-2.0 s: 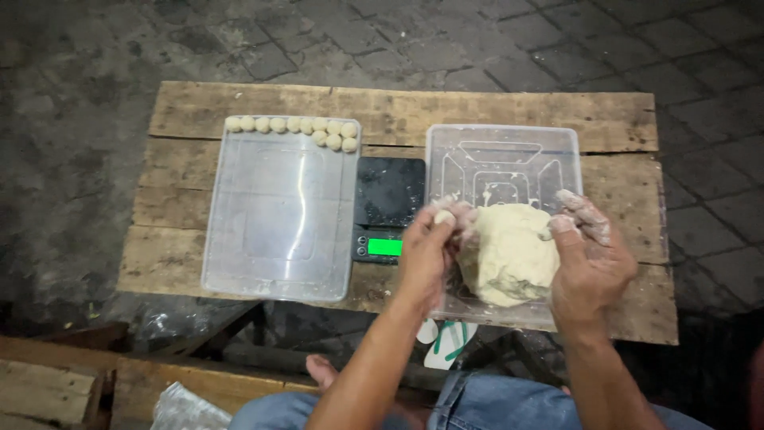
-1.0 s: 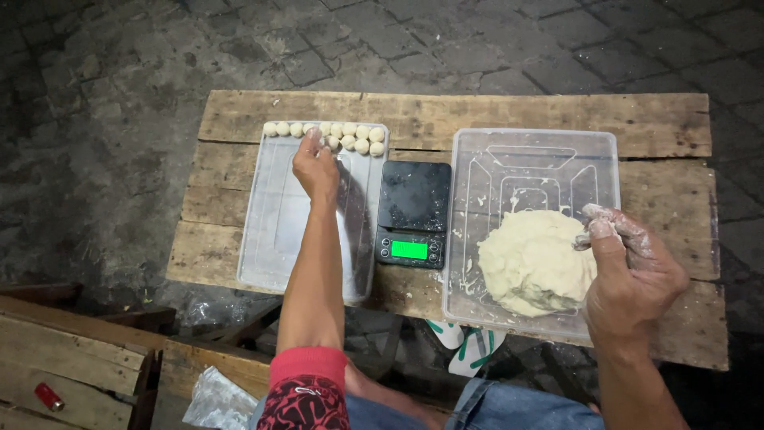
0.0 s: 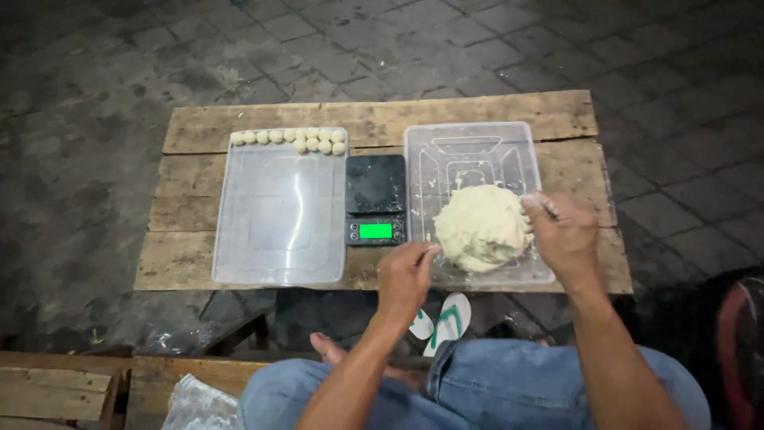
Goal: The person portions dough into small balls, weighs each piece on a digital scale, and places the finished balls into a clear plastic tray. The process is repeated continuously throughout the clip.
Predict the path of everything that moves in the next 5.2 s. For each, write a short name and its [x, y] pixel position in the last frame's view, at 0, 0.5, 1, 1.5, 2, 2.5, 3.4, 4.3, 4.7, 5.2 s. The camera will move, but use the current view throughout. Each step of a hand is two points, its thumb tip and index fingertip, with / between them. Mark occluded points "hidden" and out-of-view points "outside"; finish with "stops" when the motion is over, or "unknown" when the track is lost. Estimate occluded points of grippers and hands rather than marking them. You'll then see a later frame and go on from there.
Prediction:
small irregular dough piece: hidden hidden hidden hidden hidden [537, 245] [494, 251] [376, 184] [383, 185] [383, 185]
left hand: [439, 247]/[439, 252] [455, 266]/[463, 236] [469, 283]/[487, 247] [472, 281]/[487, 246] [473, 280]/[493, 247] [472, 280]/[486, 244] [482, 245]/[481, 231] [375, 189]/[366, 180] [374, 192]/[358, 175] [457, 312]/[442, 298]
right hand: [531, 202]/[535, 206] [479, 243]/[509, 223] [507, 241]/[521, 232] [498, 252]/[530, 233] [511, 242]/[529, 234] [534, 247]/[548, 235] [528, 236]/[503, 243] [527, 248]/[537, 239] [537, 241]/[543, 233] [526, 253]/[536, 254]

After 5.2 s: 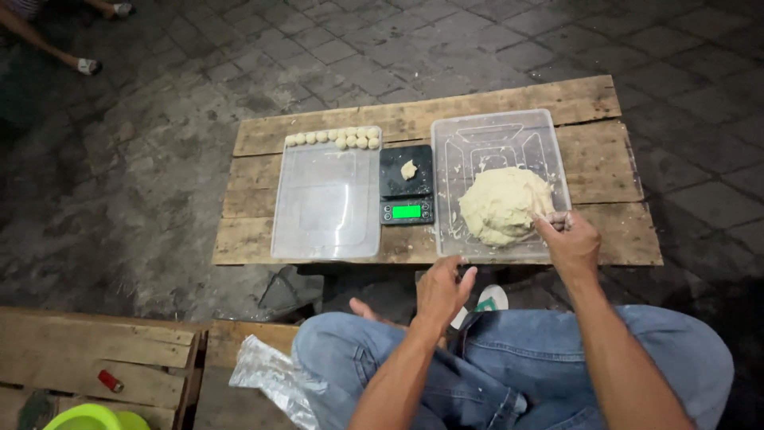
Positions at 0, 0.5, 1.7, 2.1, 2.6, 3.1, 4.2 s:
small irregular dough piece: [408, 170] [408, 170] [408, 170] [408, 170] [405, 166] [405, 161] [425, 162]
left hand: [475, 273]/[462, 263] [471, 290]/[453, 278] [498, 256]/[486, 238] [375, 146]/[370, 141] [338, 158]/[335, 159] [396, 160]/[389, 140] [426, 167]/[424, 152]
right hand: [540, 222]/[550, 223] [534, 235]/[545, 238] [524, 256]/[530, 277] [482, 229]/[487, 220] [414, 173]/[410, 161] [417, 169]/[425, 158] [438, 170]/[446, 162]

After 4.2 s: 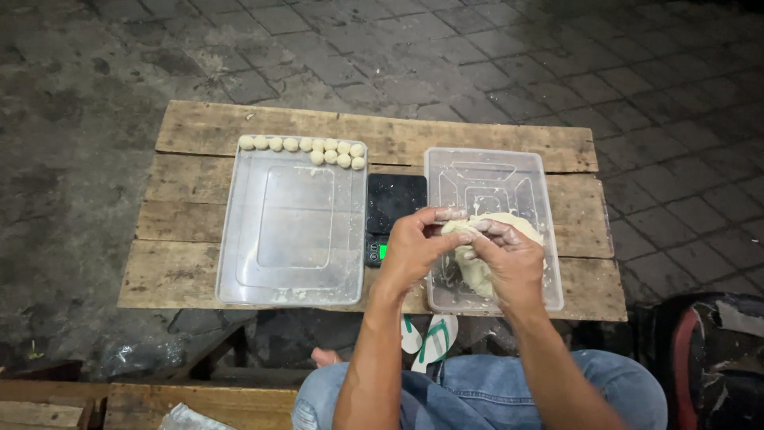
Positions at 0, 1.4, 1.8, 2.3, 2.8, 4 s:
small irregular dough piece: [460, 228] [421, 208] [429, 206] [450, 208] [395, 209] [384, 215]
left hand: [469, 242]/[461, 218] [425, 210]/[417, 198] [431, 211]/[424, 196] [437, 213]/[433, 192] [348, 197]/[346, 186] [364, 192]/[362, 192]
right hand: [471, 237]/[478, 228] [511, 253]/[517, 239] [540, 247]/[549, 226] [446, 221]/[456, 205] [399, 212]/[404, 197] [548, 270]/[558, 257]

